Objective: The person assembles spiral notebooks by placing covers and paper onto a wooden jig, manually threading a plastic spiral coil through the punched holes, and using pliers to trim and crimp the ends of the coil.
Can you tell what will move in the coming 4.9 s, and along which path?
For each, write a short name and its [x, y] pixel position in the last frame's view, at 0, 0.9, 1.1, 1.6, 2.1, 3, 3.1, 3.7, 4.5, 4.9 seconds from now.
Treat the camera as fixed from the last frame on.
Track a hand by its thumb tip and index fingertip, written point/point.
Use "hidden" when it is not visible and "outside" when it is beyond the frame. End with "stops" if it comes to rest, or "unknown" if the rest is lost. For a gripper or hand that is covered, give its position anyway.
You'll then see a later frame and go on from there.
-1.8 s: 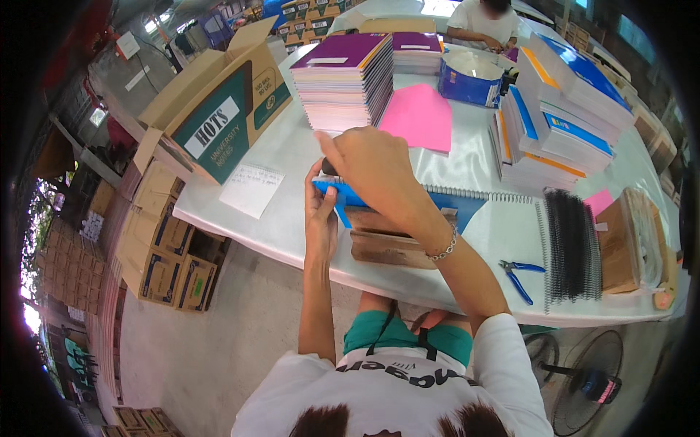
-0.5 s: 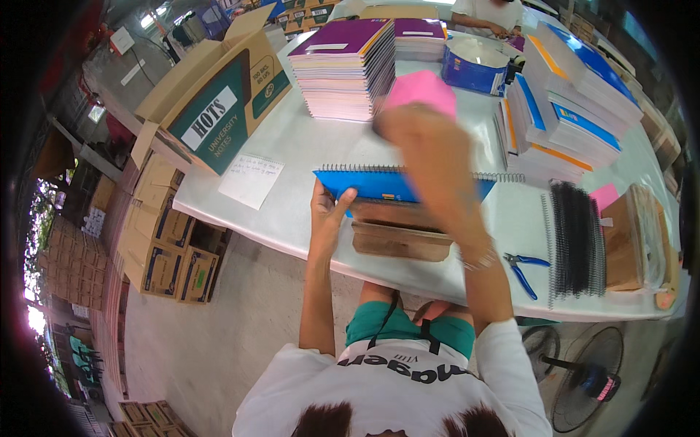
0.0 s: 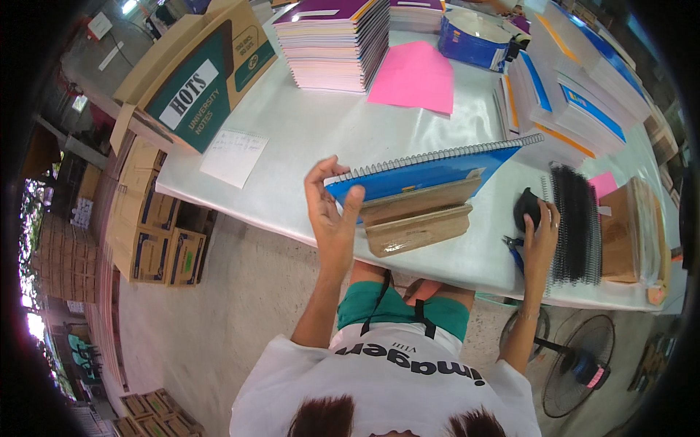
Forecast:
light blue spiral notebook: [421, 175] [420, 170] [418, 169] [426, 171] [427, 170] [435, 171] [435, 171] [406, 162] [291, 152] [291, 152]
blue-handled pliers: [514, 250] [500, 240] [471, 226] [550, 140] [539, 179] [351, 237] [351, 243] [507, 240] [522, 248] [522, 248]
left hand: [360, 181]/[341, 165] [346, 169]/[339, 163] [351, 160]/[345, 159] [359, 172]/[350, 157] [357, 173]/[353, 158] [357, 187]/[362, 165] [356, 187]/[362, 164] [317, 161]/[314, 147] [239, 172]/[220, 170] [364, 216]/[354, 178]
right hand: [530, 213]/[540, 200] [524, 247]/[500, 215] [455, 251]/[467, 202] [520, 141]/[537, 119] [507, 168]/[532, 145] [341, 244]/[354, 237] [341, 244]/[347, 246] [510, 244]/[527, 216] [633, 84]/[635, 102] [635, 89]/[638, 100]

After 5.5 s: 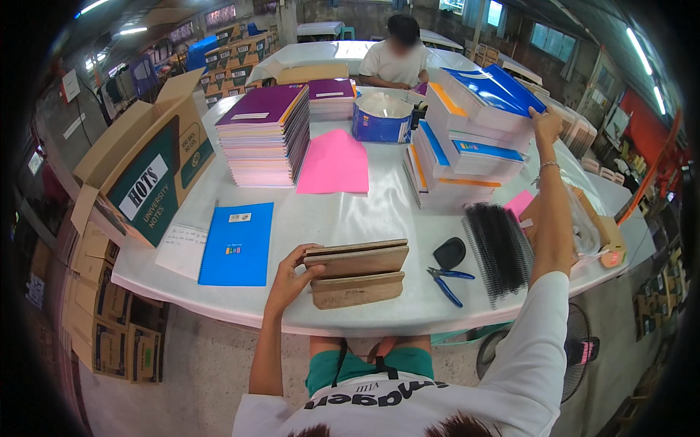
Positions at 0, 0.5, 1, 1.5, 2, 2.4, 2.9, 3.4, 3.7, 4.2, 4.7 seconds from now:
dark blue notebook with punched pages: [498, 91] [514, 66] [515, 90] [516, 69] [417, 202] [422, 188] [403, 179] [334, 182] [374, 177] [425, 199] [430, 200]
left hand: [326, 268]/[320, 250] [329, 265]/[325, 243] [327, 262]/[321, 239] [324, 259]/[318, 234] [308, 245]/[308, 234] [312, 239]/[309, 232] [463, 285]/[432, 195] [395, 232]/[352, 200] [327, 205]/[314, 177] [378, 211]/[378, 179] [386, 216]/[391, 173]
right hand: [531, 107]/[543, 105] [557, 82]/[563, 78] [546, 109]/[554, 107] [565, 75]/[576, 72] [505, 178]/[515, 166] [500, 184]/[510, 175] [475, 200]/[493, 193] [360, 271]/[384, 229] [439, 195]/[469, 161] [444, 237]/[456, 216] [449, 241]/[462, 220]

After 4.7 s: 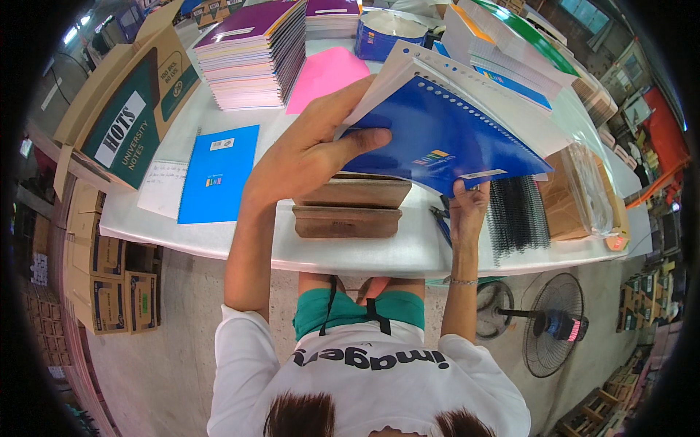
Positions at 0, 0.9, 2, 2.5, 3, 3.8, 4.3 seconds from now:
dark blue notebook with punched pages: [443, 129] [355, 163] [354, 162] [350, 163] [330, 161] [333, 193] [333, 193]
black spiral coil: hidden hidden hidden [511, 191] [482, 182] [459, 216] [442, 224]
left hand: [386, 141]/[396, 87] [290, 161]/[244, 122] [293, 156]/[276, 132] [250, 126]/[267, 123] [441, 174]/[421, 146] [412, 226]/[411, 214] [410, 228]/[409, 216]
right hand: [457, 181]/[473, 159] [409, 191]/[429, 148] [499, 159]/[507, 156] [506, 149]/[504, 154] [476, 147]/[466, 142] [442, 227]/[434, 213] [440, 233]/[430, 223]

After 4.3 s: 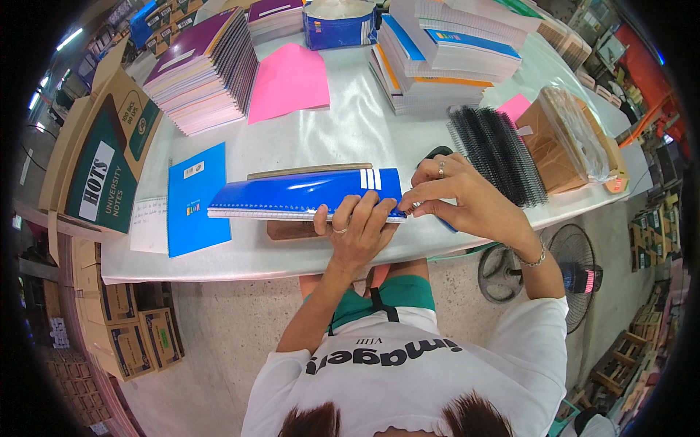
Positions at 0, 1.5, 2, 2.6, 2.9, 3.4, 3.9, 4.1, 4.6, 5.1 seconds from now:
dark blue notebook with punched pages: [306, 194] [296, 157] stops
black spiral coil: [421, 204] [459, 141] [461, 145] [465, 152] [465, 157] [460, 141] [462, 154] [459, 149] [460, 147] [456, 153]
left hand: [393, 213]/[388, 202] [410, 147]/[391, 125] [410, 145]/[393, 126] [409, 147]/[394, 126] [409, 148]/[394, 129] [407, 146]/[395, 125] [404, 151]/[394, 131] [404, 148]/[394, 131] [407, 148]/[393, 129] [401, 143]/[393, 124]
right hand: [421, 214]/[408, 206] [422, 142]/[415, 126] [423, 140]/[415, 124] [424, 136]/[410, 122] [422, 140]/[409, 130] [423, 139]/[411, 128] [427, 141]/[412, 129] [423, 146]/[412, 132] [420, 145]/[411, 124] [415, 136]/[406, 130]

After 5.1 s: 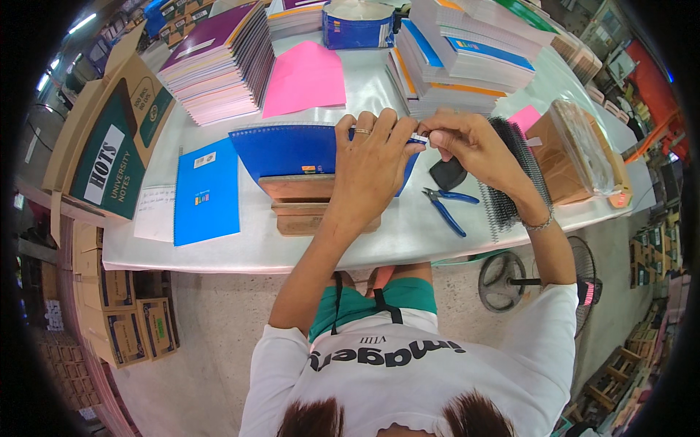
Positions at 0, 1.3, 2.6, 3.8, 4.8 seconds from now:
dark blue notebook with punched pages: [312, 151] [313, 153] [325, 173] [313, 152] [315, 148]
black spiral coil: [470, 158] [466, 190] [440, 184] [485, 182] [478, 171]
left hand: [418, 146]/[411, 127] [418, 158]/[413, 129] [400, 194]/[406, 192] [406, 162]/[409, 138] [416, 141]/[410, 121]
right hand: [432, 140]/[423, 133] [434, 157]/[423, 147] [435, 196]/[424, 174] [435, 161]/[424, 143] [431, 140]/[419, 126]

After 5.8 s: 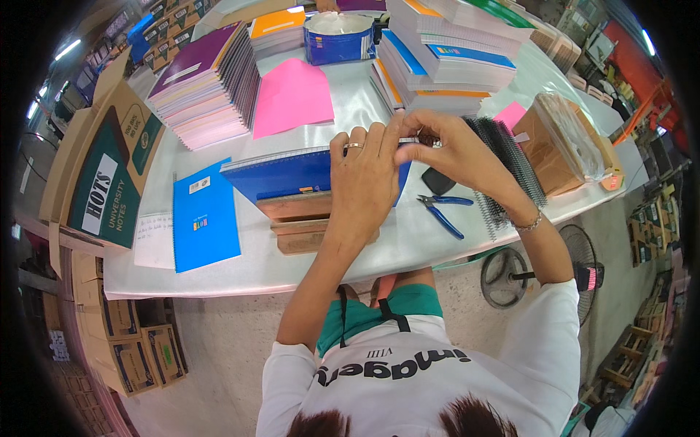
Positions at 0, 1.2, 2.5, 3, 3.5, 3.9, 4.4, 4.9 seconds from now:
dark blue notebook with punched pages: [307, 173] [299, 174] [300, 175] [334, 181] [338, 179] [336, 179] [339, 176] [311, 175]
black rubber pad: [437, 180] [437, 178] [477, 213] [429, 161] [427, 152] [418, 161] [421, 160] [433, 154]
black spiral coil: [465, 164] [469, 164] [469, 164] [469, 164] [485, 219] [482, 213] [485, 225] [465, 192]
left hand: [400, 153]/[400, 114] [406, 167]/[384, 140] [373, 171]/[355, 161] [363, 176]/[346, 163] [367, 169]/[347, 157] [366, 172]/[346, 160] [368, 166]/[349, 156] [400, 175]/[376, 153]
right hand: [402, 141]/[409, 140] [453, 190]/[434, 174] [516, 272]/[463, 205] [428, 171]/[409, 165] [427, 156]/[403, 154] [421, 151]/[398, 158] [418, 151]/[403, 158] [446, 135]/[420, 151]

